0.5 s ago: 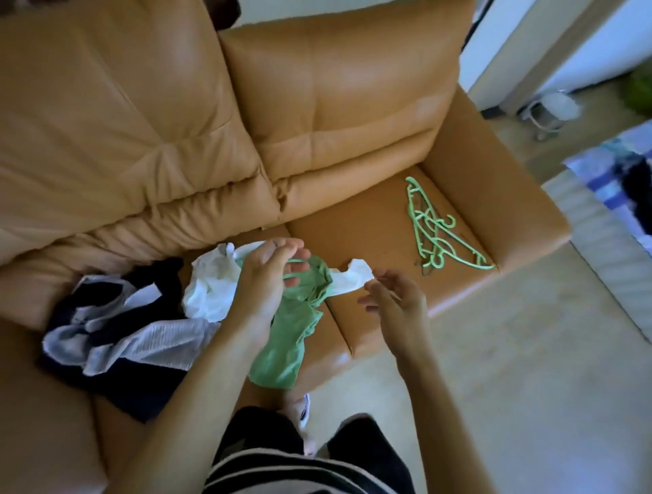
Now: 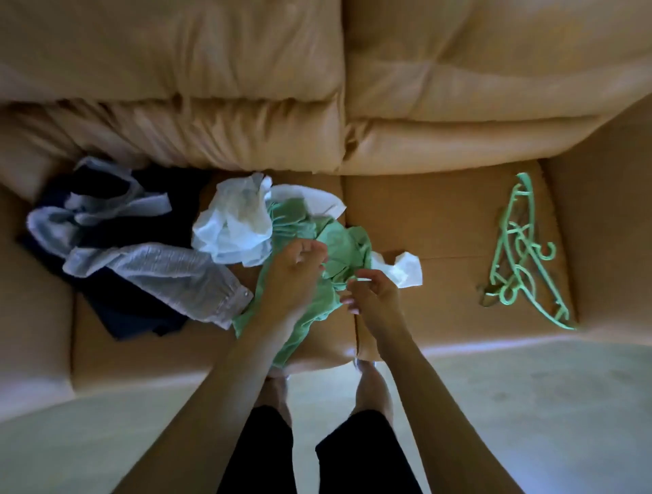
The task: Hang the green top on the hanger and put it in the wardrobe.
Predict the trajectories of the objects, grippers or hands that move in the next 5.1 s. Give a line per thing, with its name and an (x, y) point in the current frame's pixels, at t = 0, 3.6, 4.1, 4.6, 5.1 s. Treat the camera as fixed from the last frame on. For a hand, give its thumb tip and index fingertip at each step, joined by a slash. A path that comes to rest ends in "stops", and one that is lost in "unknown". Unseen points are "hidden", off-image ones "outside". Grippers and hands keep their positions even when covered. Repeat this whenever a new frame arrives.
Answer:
green top: (318, 273) hidden (483, 63) outside hidden
green plastic hanger: (530, 257) outside outside hidden hidden
right hand: (351, 286)/(352, 280) outside unknown

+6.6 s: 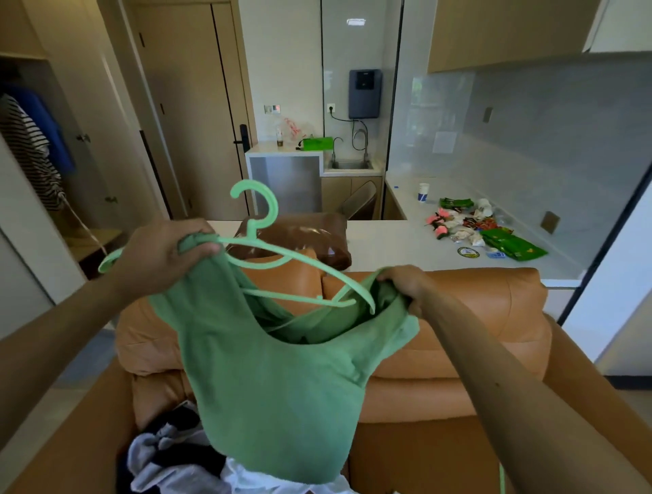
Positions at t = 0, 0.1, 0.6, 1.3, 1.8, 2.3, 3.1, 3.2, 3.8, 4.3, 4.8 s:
green top: (280, 372) (284, 369) (324, 345) (299, 327) (283, 330) (286, 310) (303, 309) (308, 306) (294, 317) (311, 323) (310, 315)
green plastic hanger: (250, 265) (253, 272) (285, 260) (267, 226) (276, 239) (279, 228) (260, 218) (269, 220) (287, 237) (300, 236) (309, 237)
left hand: (218, 243)/(217, 243) (219, 252)/(219, 252) (249, 251)/(247, 252) (230, 219)/(231, 222) (238, 231)/(236, 232) (244, 222)/(242, 225) (227, 213)/(233, 219) (234, 213)/(238, 216) (254, 225)/(253, 227) (265, 226)/(261, 225) (278, 228)/(274, 228)
right hand: (381, 280)/(380, 285) (379, 266)/(378, 270) (342, 213)/(350, 208) (337, 197)/(365, 197) (352, 216)/(368, 212) (327, 194)/(332, 206) (412, 200)/(411, 197) (386, 178)/(387, 179) (365, 220)/(387, 211) (396, 211)/(397, 218) (355, 208)/(359, 202)

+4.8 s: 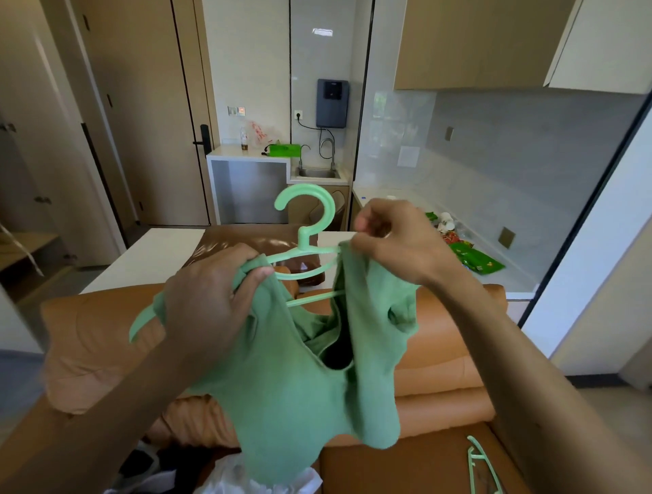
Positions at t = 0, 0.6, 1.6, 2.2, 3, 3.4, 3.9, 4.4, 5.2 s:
green top: (304, 367) (295, 366) (288, 370) (330, 403) outside hidden hidden hidden outside
green plastic hanger: (301, 272) (268, 258) (304, 262) (258, 275) outside hidden hidden hidden outside
left hand: (265, 263)/(259, 261) (230, 244)/(228, 249) (227, 247)/(232, 251) (175, 249)/(179, 268) unknown
right hand: (353, 240)/(358, 233) (384, 274)/(376, 254) (368, 260)/(370, 266) (366, 287)/(327, 279) outside unknown

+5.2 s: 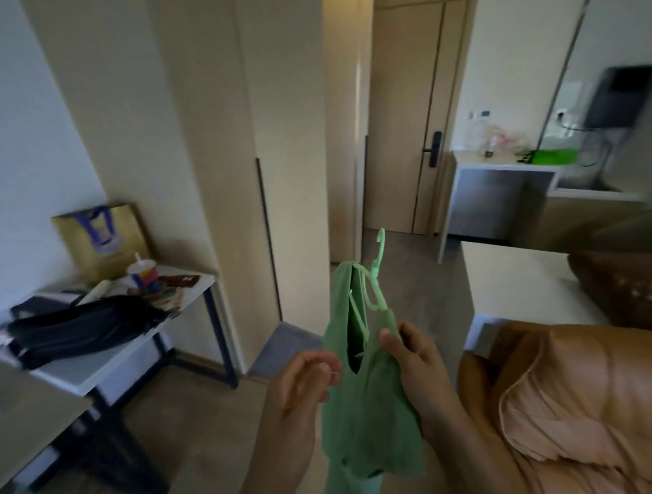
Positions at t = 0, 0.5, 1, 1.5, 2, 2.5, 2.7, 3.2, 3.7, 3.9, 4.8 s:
green top: (369, 392) (393, 262) (395, 207) (379, 176) (345, 151) (307, 125) (298, 116) (276, 113) (271, 118) (271, 118) (290, 109)
green plastic hanger: (369, 297) (389, 201) (390, 163) (371, 144) (337, 125) (302, 99) (291, 90) (267, 85) (262, 91) (262, 91) (284, 85)
left hand: (331, 362)/(337, 363) (376, 224)/(380, 230) (376, 174)/(381, 176) (367, 155)/(371, 155) (341, 134)/(340, 137) (303, 110)/(304, 111) (293, 100)/(294, 101) (284, 96)/(285, 97) (281, 100)/(282, 101) (280, 101)/(281, 102) (293, 110)/(289, 111)
right hand: (380, 331)/(369, 334) (398, 216)/(393, 222) (400, 170)/(396, 174) (379, 150)/(378, 153) (342, 131)/(341, 134) (302, 100)/(302, 104) (289, 89)/(291, 93) (268, 82)/(264, 85) (259, 88)/(256, 91) (259, 88)/(255, 92) (280, 105)/(279, 104)

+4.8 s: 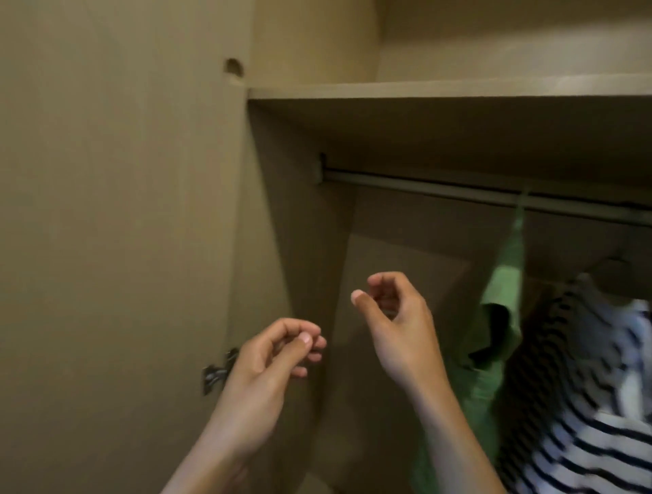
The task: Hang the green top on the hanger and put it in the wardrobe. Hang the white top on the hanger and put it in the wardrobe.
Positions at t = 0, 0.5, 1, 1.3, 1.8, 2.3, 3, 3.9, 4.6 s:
right hand: (355, 293)/(366, 289) outside unknown

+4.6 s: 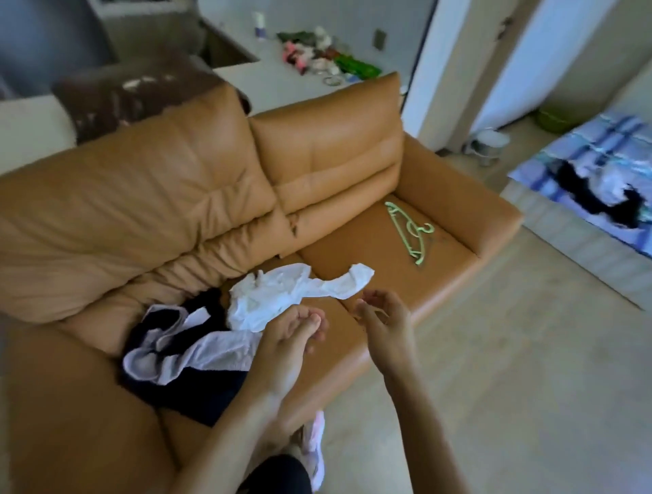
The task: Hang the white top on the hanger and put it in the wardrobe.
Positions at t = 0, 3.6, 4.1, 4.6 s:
white top: (273, 293) hidden hidden (362, 239)
green plastic hanger: (410, 232) hidden (406, 219) (388, 211)

